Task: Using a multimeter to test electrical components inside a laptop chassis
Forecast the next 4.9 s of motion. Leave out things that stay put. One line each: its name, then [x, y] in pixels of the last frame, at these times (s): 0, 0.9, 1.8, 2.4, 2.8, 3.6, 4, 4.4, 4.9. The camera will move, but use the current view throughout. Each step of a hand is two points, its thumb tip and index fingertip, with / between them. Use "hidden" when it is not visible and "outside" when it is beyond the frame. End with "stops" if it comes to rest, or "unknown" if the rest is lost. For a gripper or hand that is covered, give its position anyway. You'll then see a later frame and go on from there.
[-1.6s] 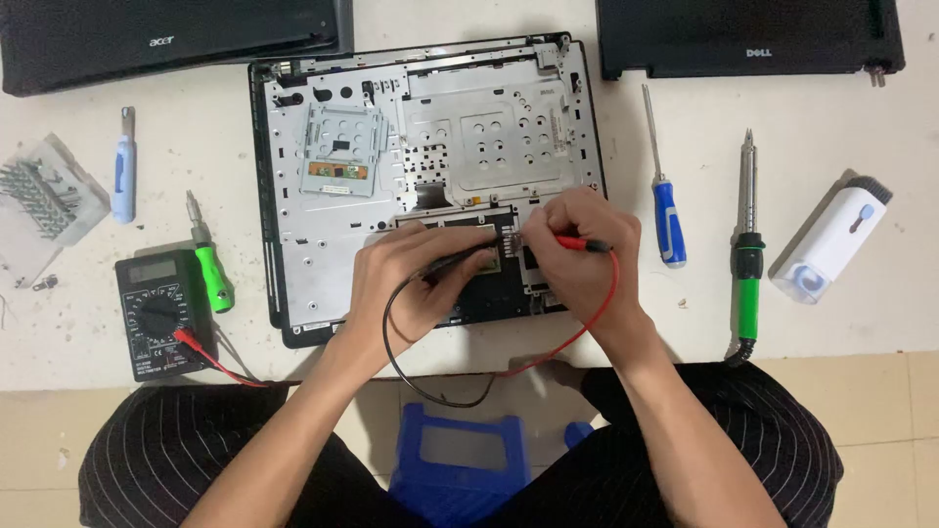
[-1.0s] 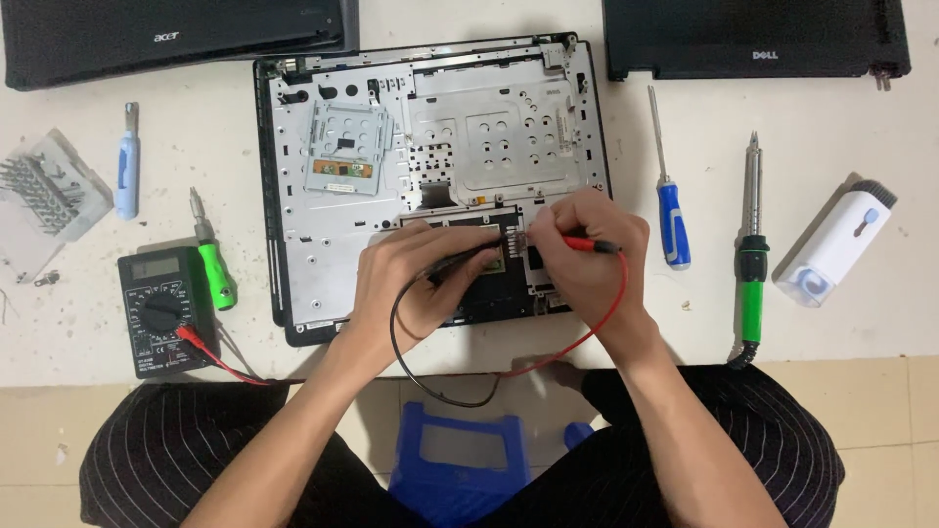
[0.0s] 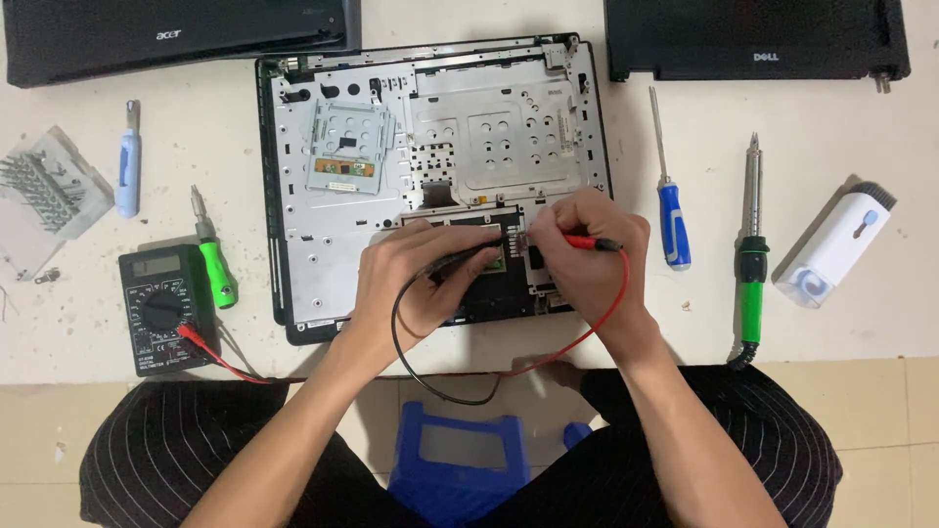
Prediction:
red multimeter probe: [582, 242] [579, 240] [581, 238] [537, 200] [516, 196] [496, 201] [496, 205] [493, 197] [510, 196]
black multimeter probe: [461, 257] [459, 254] [450, 243] [434, 242] [372, 208] [363, 211] [360, 210] [361, 211] [377, 219]
dark ribbon cable with blue tip: [437, 194] [437, 194] [437, 194] [437, 194] [437, 194] [437, 194] [430, 202] [425, 183] [419, 178]
left hand: [487, 246]/[499, 235] [485, 247]/[499, 233] [476, 239]/[487, 223] [465, 234]/[472, 213] [407, 203]/[413, 187] [395, 201]/[402, 190] [389, 198]/[398, 188] [388, 199]/[395, 186] [406, 211]/[413, 196]
right hand: [547, 209]/[563, 245] [545, 210]/[562, 243] [547, 201]/[557, 239] [521, 203]/[528, 183] [495, 190]/[496, 178] [478, 193]/[472, 187] [479, 195]/[467, 192] [485, 191]/[471, 187] [492, 190]/[489, 181]

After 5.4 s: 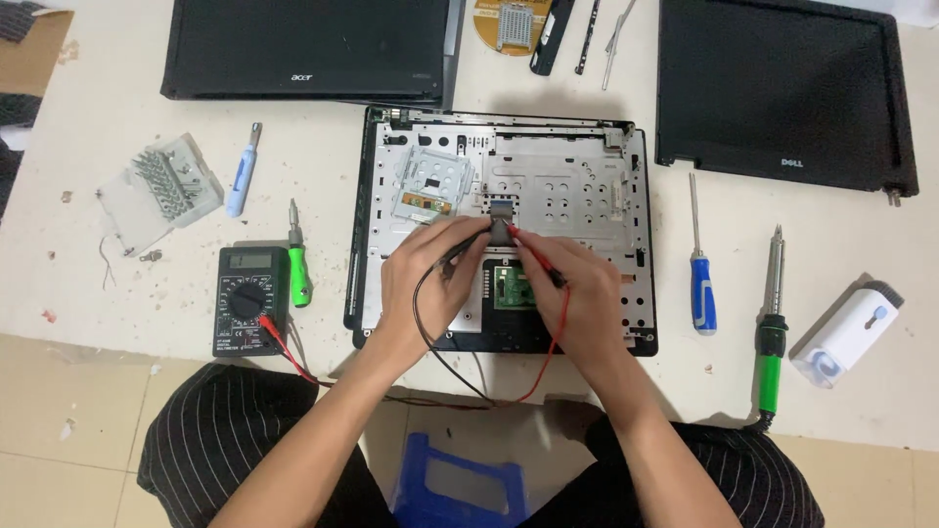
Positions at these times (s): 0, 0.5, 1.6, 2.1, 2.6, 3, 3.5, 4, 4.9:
red multimeter probe: [531, 251] [530, 263] [519, 258] [520, 258] [524, 256] [521, 264] [513, 245] stops
left hand: [485, 237]/[493, 226] [483, 236]/[488, 225] [484, 232]/[490, 218] [484, 232]/[491, 216] [484, 233]/[489, 219] [463, 224]/[482, 214] [476, 234]/[486, 241] [471, 231]/[478, 236] [478, 238]/[486, 239]
right hand: [520, 245]/[511, 231] [518, 257]/[510, 246] [513, 251]/[505, 247] [512, 254]/[506, 248] [515, 245]/[509, 242] [509, 263]/[503, 248] [544, 247]/[556, 238] [587, 245]/[557, 239] [587, 240]/[579, 237]

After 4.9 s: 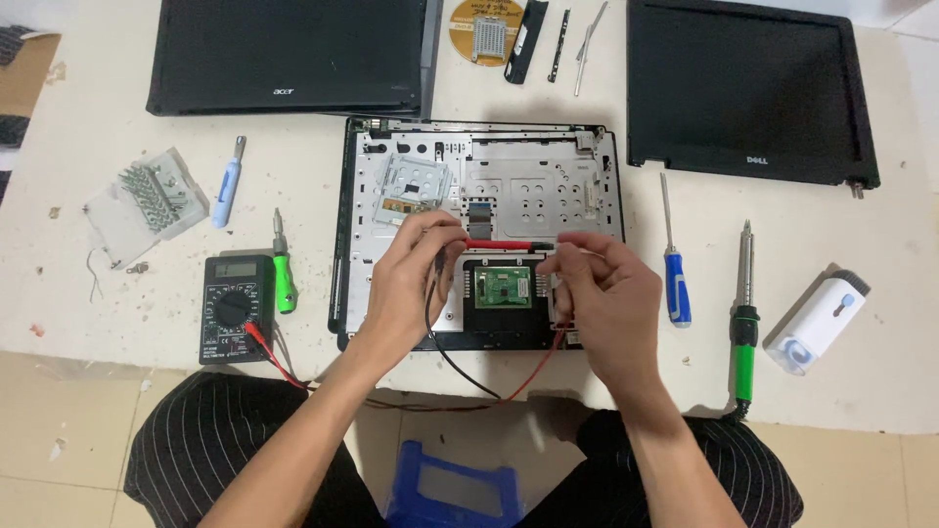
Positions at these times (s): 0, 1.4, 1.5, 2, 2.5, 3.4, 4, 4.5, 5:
red multimeter probe: [499, 245] [496, 256] [497, 260] [499, 261] [494, 250] [495, 254] [492, 259] [495, 273] [481, 249]
black multimeter probe: [440, 260] [437, 267] [436, 267] [448, 266] [437, 259] [432, 257] [432, 263] [435, 272] [420, 255]
left hand: [460, 243]/[468, 244] [455, 253]/[466, 259] [453, 251]/[463, 261] [438, 251]/[467, 258] [455, 246]/[466, 257] [454, 237]/[462, 256] [448, 246]/[462, 254] [453, 257]/[467, 264] [440, 239]/[452, 256]
right hand: [565, 242]/[558, 239] [539, 259]/[544, 252] [535, 267]/[538, 254] [553, 277]/[536, 232] [549, 248]/[557, 265] [541, 262]/[536, 226] [551, 263]/[545, 269] [531, 282]/[530, 246] [545, 268]/[535, 260]

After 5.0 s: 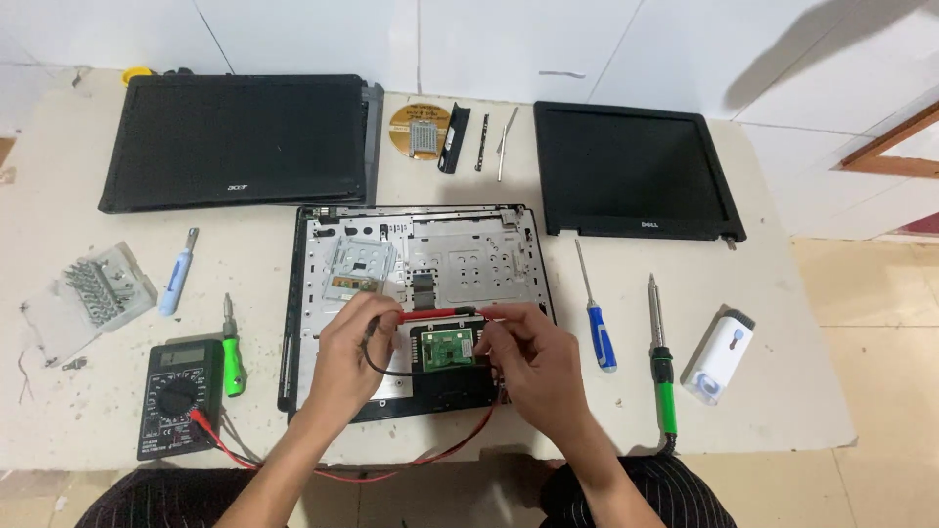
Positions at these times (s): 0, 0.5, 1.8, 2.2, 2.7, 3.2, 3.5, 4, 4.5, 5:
red multimeter probe: [430, 314] [426, 324] [526, 330] [522, 330] [499, 329] stops
black multimeter probe: [374, 324] [367, 326] [378, 316] [409, 322] stops
left hand: [392, 308]/[405, 323] [387, 313]/[403, 325] [400, 294]/[427, 287] [440, 323]/[446, 316] [433, 321]/[443, 314] [434, 321]/[438, 320] [433, 324]/[436, 330] [433, 321]/[435, 325] [434, 320]/[438, 326] [434, 329]/[438, 327]
right hand: [487, 326]/[478, 320] [499, 333]/[473, 340] [499, 298]/[503, 299] [488, 308]/[491, 310] [477, 301]/[476, 324] [486, 291]/[483, 320] [486, 291]/[477, 318] [476, 292]/[482, 329] stops

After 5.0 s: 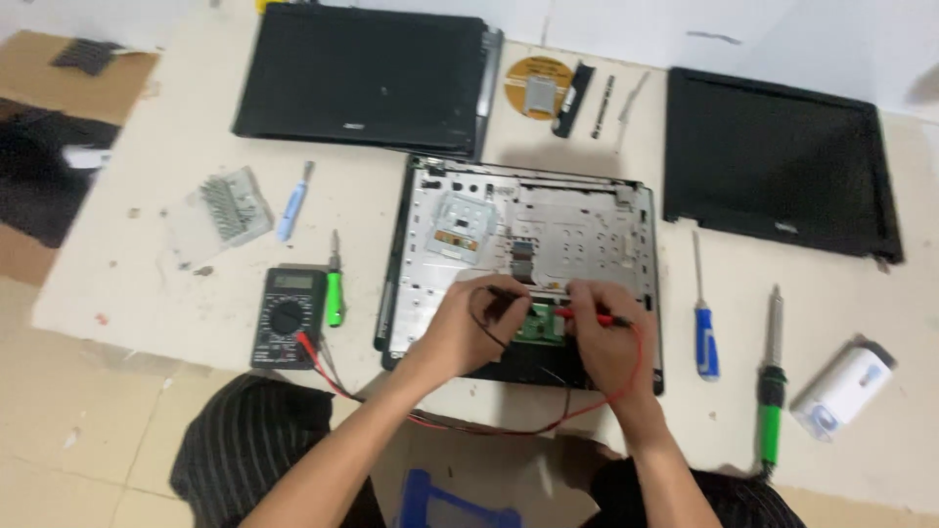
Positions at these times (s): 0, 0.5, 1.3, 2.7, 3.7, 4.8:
red multimeter probe: [590, 317] [588, 317] [590, 316] [338, 250] [509, 371] [550, 386]
black multimeter probe: [503, 296] [508, 296] [511, 298] [314, 255] [494, 407] [501, 401]
left hand: [525, 306]/[528, 305] [528, 303]/[534, 302] [529, 305]/[530, 300] [331, 268]/[339, 246] [495, 395]/[504, 375] [528, 426]/[539, 389]

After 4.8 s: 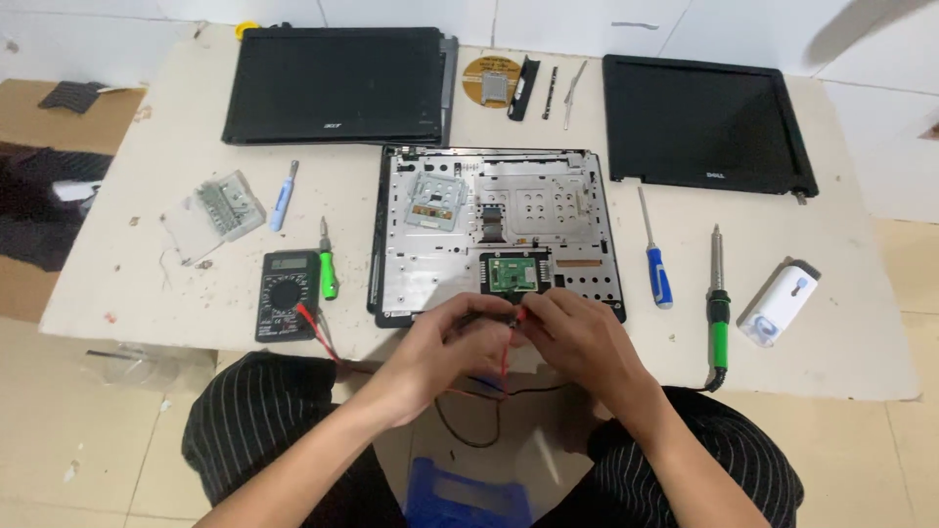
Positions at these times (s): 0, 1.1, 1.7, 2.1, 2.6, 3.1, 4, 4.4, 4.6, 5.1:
red multimeter probe: [521, 314] [573, 267] [568, 261] [581, 295] [559, 233] [561, 244] [520, 242] [558, 257] [532, 260] [570, 260]
black multimeter probe: [477, 317] [481, 269] [505, 250] [493, 225] [517, 240] [518, 258] [590, 235] [479, 256] [472, 254] [445, 241]
left hand: [500, 328]/[509, 307] [500, 266]/[505, 254] [513, 259]/[525, 240] [495, 232]/[493, 242] [540, 281]/[547, 252] [541, 289]/[570, 291] [511, 284]/[532, 268] [497, 277]/[541, 291] [490, 270]/[535, 285] [452, 255]/[496, 295]
right hand: [527, 316]/[525, 306] [555, 260]/[552, 257] [553, 248]/[553, 233] [563, 283]/[559, 275] [544, 249]/[540, 228] [548, 248]/[542, 232] [627, 261]/[621, 237] [528, 297]/[502, 281] [571, 281]/[551, 265] [570, 266]/[559, 246]

